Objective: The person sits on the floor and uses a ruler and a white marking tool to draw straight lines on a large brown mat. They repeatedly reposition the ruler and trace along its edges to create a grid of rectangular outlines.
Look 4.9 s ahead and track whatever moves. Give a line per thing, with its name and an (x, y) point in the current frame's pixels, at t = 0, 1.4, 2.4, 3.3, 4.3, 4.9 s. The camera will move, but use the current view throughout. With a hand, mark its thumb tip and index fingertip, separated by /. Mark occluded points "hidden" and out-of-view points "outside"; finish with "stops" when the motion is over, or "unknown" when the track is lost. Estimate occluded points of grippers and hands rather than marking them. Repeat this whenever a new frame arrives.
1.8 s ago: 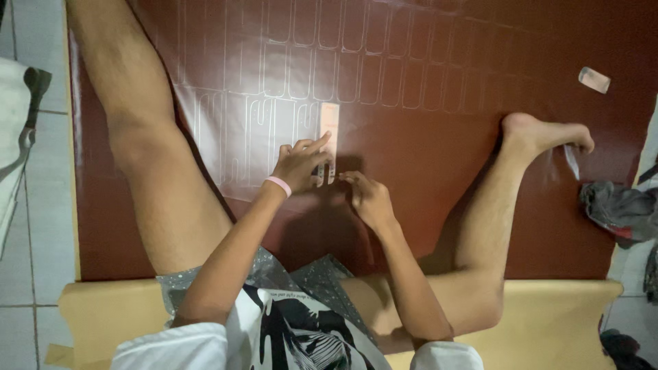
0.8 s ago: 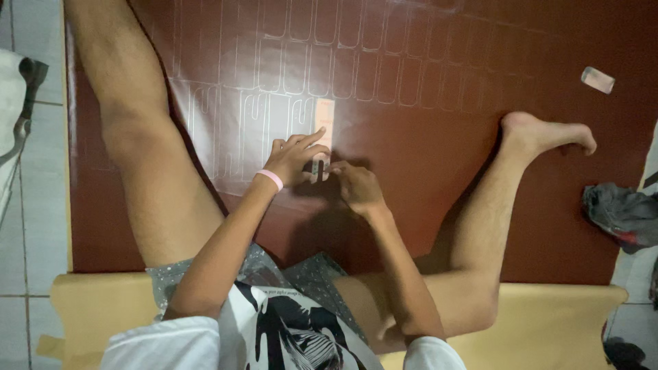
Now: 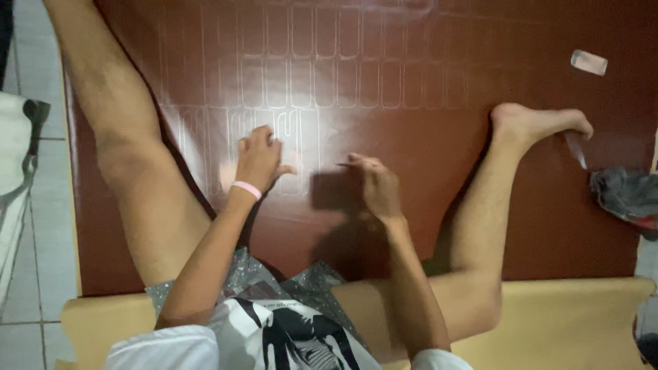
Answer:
long pink notched template ruler: (245, 173) (330, 152) (328, 149) (335, 150) (324, 154) (320, 154)
thin marking pen: (347, 164) hidden hidden hidden (332, 140) (328, 114)
left hand: (292, 173)/(282, 151) (319, 186)/(320, 142) (323, 186)/(320, 138) (345, 190)/(351, 169) (314, 180)/(316, 144) (308, 182)/(321, 131)
right hand: (366, 164)/(356, 163) (331, 184)/(341, 155) (330, 183)/(340, 155) (336, 171)/(333, 175) (343, 144)/(332, 138) (343, 117)/(335, 111)

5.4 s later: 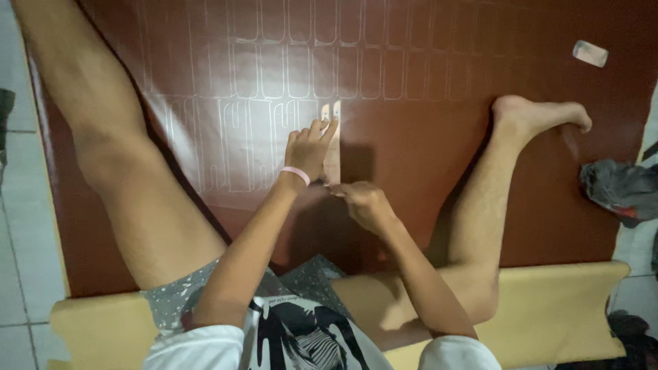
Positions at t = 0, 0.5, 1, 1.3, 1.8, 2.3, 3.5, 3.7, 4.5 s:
thin marking pen: (331, 186) (348, 123) (344, 112) (335, 112) (332, 109) (330, 106) hidden hidden hidden
left hand: (324, 171)/(334, 118) (320, 173)/(333, 130) (319, 171)/(334, 133) (321, 170)/(334, 133) (321, 158)/(335, 129) (318, 171)/(338, 139) (332, 182)/(330, 136) stops
right hand: (352, 196)/(337, 191) (363, 125)/(356, 123) (355, 107)/(349, 107) (347, 107)/(341, 107) (340, 102)/(335, 104) (339, 102)/(332, 100) (344, 187)/(352, 156) (342, 185)/(351, 155) (339, 183)/(347, 153)

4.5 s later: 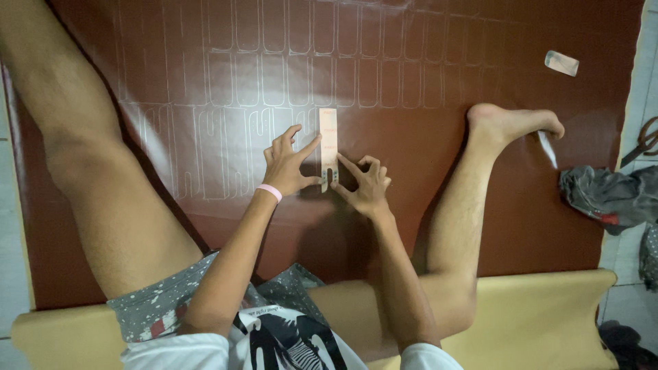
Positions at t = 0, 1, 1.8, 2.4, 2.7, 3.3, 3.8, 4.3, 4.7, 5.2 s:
long pink notched template ruler: (328, 149) (336, 149) (341, 154) (338, 153) (334, 153) stops
thin marking pen: hidden hidden (339, 116) (355, 123) (344, 195) (340, 199) (338, 176) (343, 195) (343, 193) (347, 186)
left hand: (322, 187)/(321, 139) (334, 181)/(339, 160) (356, 180)/(360, 162) (330, 191)/(343, 171) (328, 190)/(337, 173) (327, 192)/(335, 174) (324, 192)/(337, 161) (326, 193)/(335, 169) (324, 193)/(334, 171) (320, 192)/(334, 170)
right hand: (332, 188)/(341, 159) (358, 167)/(352, 154) (351, 114)/(344, 113) (362, 134)/(355, 130) (352, 217)/(343, 202) (349, 205)/(342, 200) (354, 185)/(342, 178) (355, 205)/(344, 195) (358, 203)/(347, 194) (361, 193)/(351, 185)

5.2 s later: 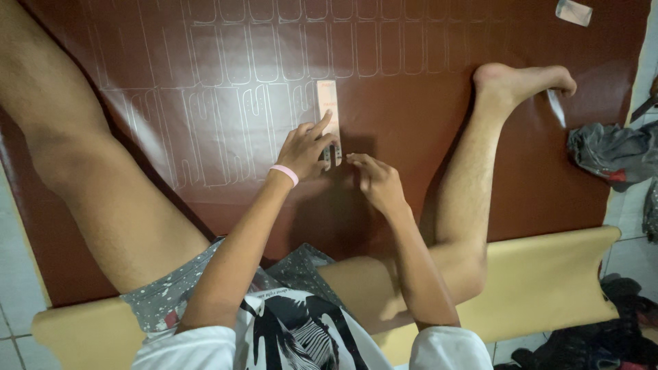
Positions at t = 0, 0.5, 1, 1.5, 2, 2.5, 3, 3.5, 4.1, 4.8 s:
long pink notched template ruler: (329, 123) (328, 123) (329, 122) (334, 130) (370, 173) (444, 125) (443, 131) (401, 134) (366, 105) (362, 102)
left hand: (321, 168)/(334, 143) (322, 170)/(334, 139) (326, 170)/(334, 138) (331, 177)/(343, 142) (382, 151)/(367, 138) (441, 172)/(440, 141) (454, 173)/(450, 149) (405, 172)/(409, 156) (352, 134)/(348, 104) (356, 138)/(352, 100)
right hand: (363, 165)/(353, 157) (365, 158)/(352, 146) (349, 159)/(341, 153) (368, 158)/(356, 151) (589, 352)/(573, 342) (429, 306)/(443, 298) (468, 288)/(473, 289) (435, 176)/(443, 160) (366, 147)/(374, 109) (366, 144)/(370, 110)

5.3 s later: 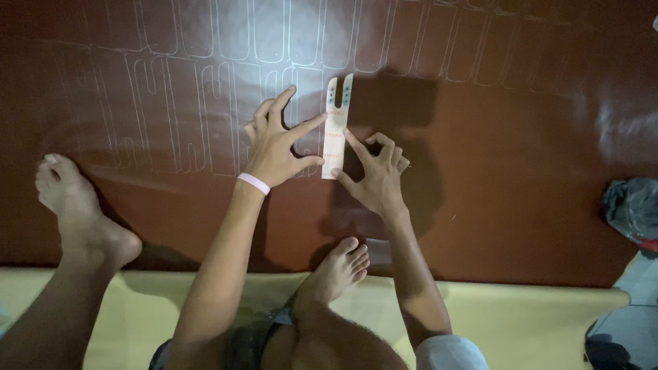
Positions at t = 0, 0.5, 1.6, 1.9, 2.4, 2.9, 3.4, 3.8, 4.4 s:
thin marking pen: hidden hidden (347, 84) (349, 83) (353, 82) (348, 91) (344, 100) (341, 108) (342, 92)
left hand: (324, 170)/(326, 121) (324, 163)/(339, 142) (321, 155)/(328, 126) (328, 163)/(331, 116) (311, 152)/(338, 105) (321, 156)/(336, 105) (317, 149)/(334, 105) (319, 148)/(331, 114) (322, 147)/(333, 117)
right hand: (334, 176)/(348, 136) (368, 144)/(359, 133) (368, 93)/(352, 86) (367, 121)/(352, 108) (373, 86)/(360, 83) (348, 216)/(338, 189) (379, 174)/(359, 165) (362, 113)/(354, 112) (357, 93)/(348, 91)

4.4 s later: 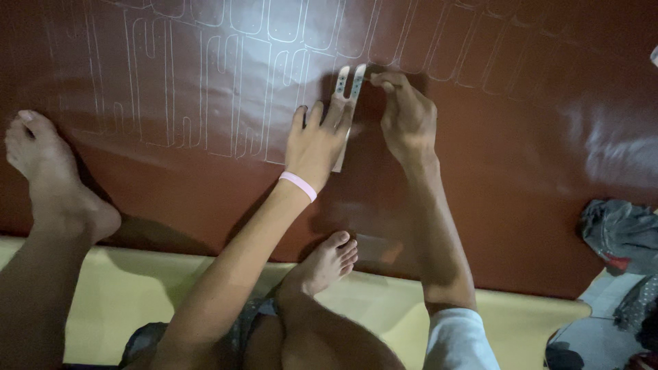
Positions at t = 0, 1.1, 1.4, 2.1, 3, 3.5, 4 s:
long pink notched template ruler: (343, 118) (320, 106) (397, 113) (371, 118) stops
thin marking pen: (370, 79) hidden hidden hidden hidden hidden (384, 73)
left hand: (336, 134)/(353, 104) (331, 117)/(316, 106) (360, 140)/(356, 103) (354, 167)/(364, 104) (361, 151)/(370, 124) (373, 164)/(372, 136) (370, 162)/(380, 141)
right hand: (386, 82)/(377, 79) (456, 149)/(443, 150) (395, 171)/(417, 141) (365, 169)/(380, 136) (411, 143)/(427, 121) (364, 182)/(352, 173) (405, 76)/(393, 72)

